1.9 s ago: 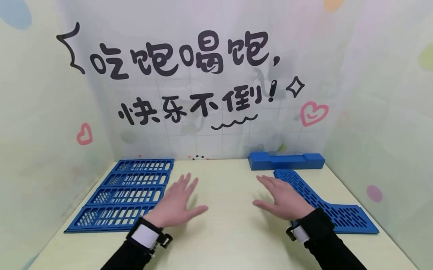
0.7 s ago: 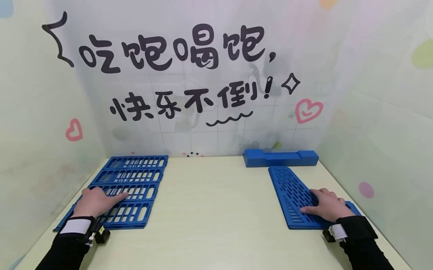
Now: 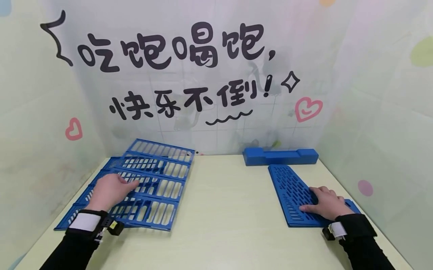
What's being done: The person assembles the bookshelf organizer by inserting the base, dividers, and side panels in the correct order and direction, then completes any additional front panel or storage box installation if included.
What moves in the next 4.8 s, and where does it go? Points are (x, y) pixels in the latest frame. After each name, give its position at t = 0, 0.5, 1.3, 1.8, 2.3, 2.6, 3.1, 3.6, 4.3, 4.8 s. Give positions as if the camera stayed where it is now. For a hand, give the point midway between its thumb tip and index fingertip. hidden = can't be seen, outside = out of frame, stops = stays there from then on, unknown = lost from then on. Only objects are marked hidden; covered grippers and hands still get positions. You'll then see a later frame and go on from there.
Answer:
blue slotted rectangular base panel: (149, 180) (198, 201) (211, 206) (212, 210) stops
blue L-shaped perforated divider: (300, 199) (300, 199) (300, 199) (300, 195) (291, 179) (268, 149) (257, 150) stops
left hand: (126, 189) (174, 205) (191, 213) (194, 218) (193, 213) (192, 213) unknown
right hand: (299, 197) (299, 197) (302, 199) (304, 198) (297, 181) (275, 154) (264, 152) (265, 154) stops

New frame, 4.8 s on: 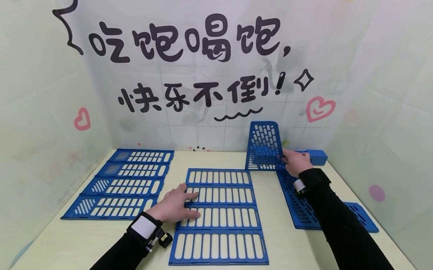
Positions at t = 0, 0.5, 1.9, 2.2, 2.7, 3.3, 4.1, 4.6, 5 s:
blue L-shaped perforated divider: (267, 151) (259, 150) (262, 151) (261, 150) (257, 150) (258, 149) (258, 156) (235, 155) (235, 153)
left hand: (193, 204) (194, 203) (185, 197) stops
right hand: (275, 156) (268, 156) (269, 154) (266, 160) (264, 154) (263, 159) (262, 165) (243, 165) (239, 163)

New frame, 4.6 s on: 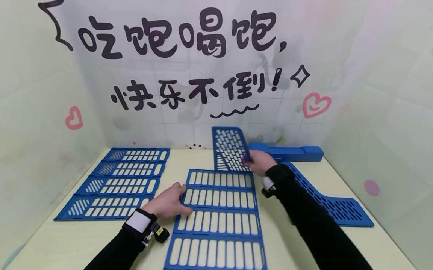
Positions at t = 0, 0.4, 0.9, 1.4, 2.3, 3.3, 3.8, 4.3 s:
blue L-shaped perforated divider: (232, 153) (231, 151) (224, 151) (231, 151) (208, 150) stops
blue L-shaped perforated divider: (311, 195) (311, 195) (311, 195) (311, 195) (311, 195) (307, 197) (310, 193) (300, 163)
right hand: (240, 162) (236, 161) (230, 160) (262, 163) (242, 160) (305, 199) (309, 197) (294, 171)

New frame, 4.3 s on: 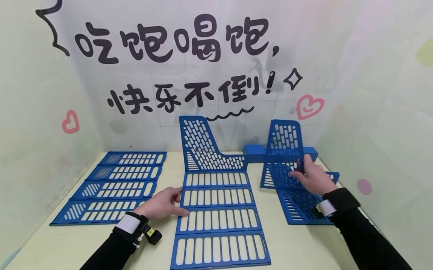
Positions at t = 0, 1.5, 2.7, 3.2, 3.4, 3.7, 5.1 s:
blue L-shaped perforated divider: (288, 163) (260, 165) (260, 167) (259, 164) (259, 165) hidden (209, 169)
right hand: (288, 171) (265, 172) (263, 174) stops

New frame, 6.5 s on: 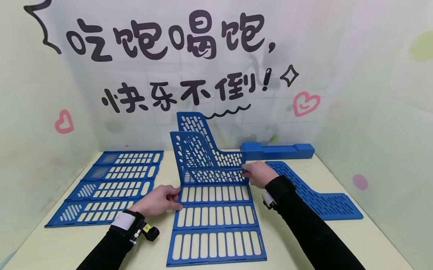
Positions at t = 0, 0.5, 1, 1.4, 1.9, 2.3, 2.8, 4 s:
blue L-shaped perforated divider: (302, 192) (302, 192) (296, 194) (294, 195) (298, 190) (288, 183) (273, 174) (234, 185)
left hand: (174, 206) (175, 195) (177, 196) (177, 196) (177, 196) (177, 196) (177, 197) (174, 206)
right hand: (236, 173) (256, 174) unknown

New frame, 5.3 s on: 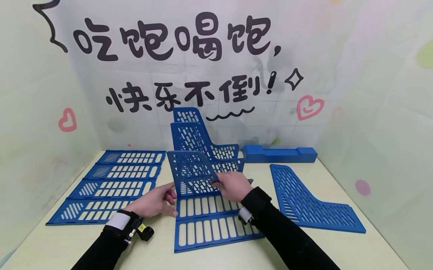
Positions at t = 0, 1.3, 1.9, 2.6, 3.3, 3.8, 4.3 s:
blue slotted rectangular base panel: (212, 197) (213, 188) stops
blue L-shaped perforated divider: (196, 178) (201, 164) stops
blue L-shaped perforated divider: (300, 200) (302, 199) (306, 192) (282, 182) (246, 186) (198, 190) (194, 187)
left hand: (175, 199) (175, 196) (175, 197) (174, 195) (168, 209) (163, 212) (171, 213)
right hand: (207, 185) (300, 204) (296, 191) (277, 186) (253, 196) (210, 197) (205, 194)

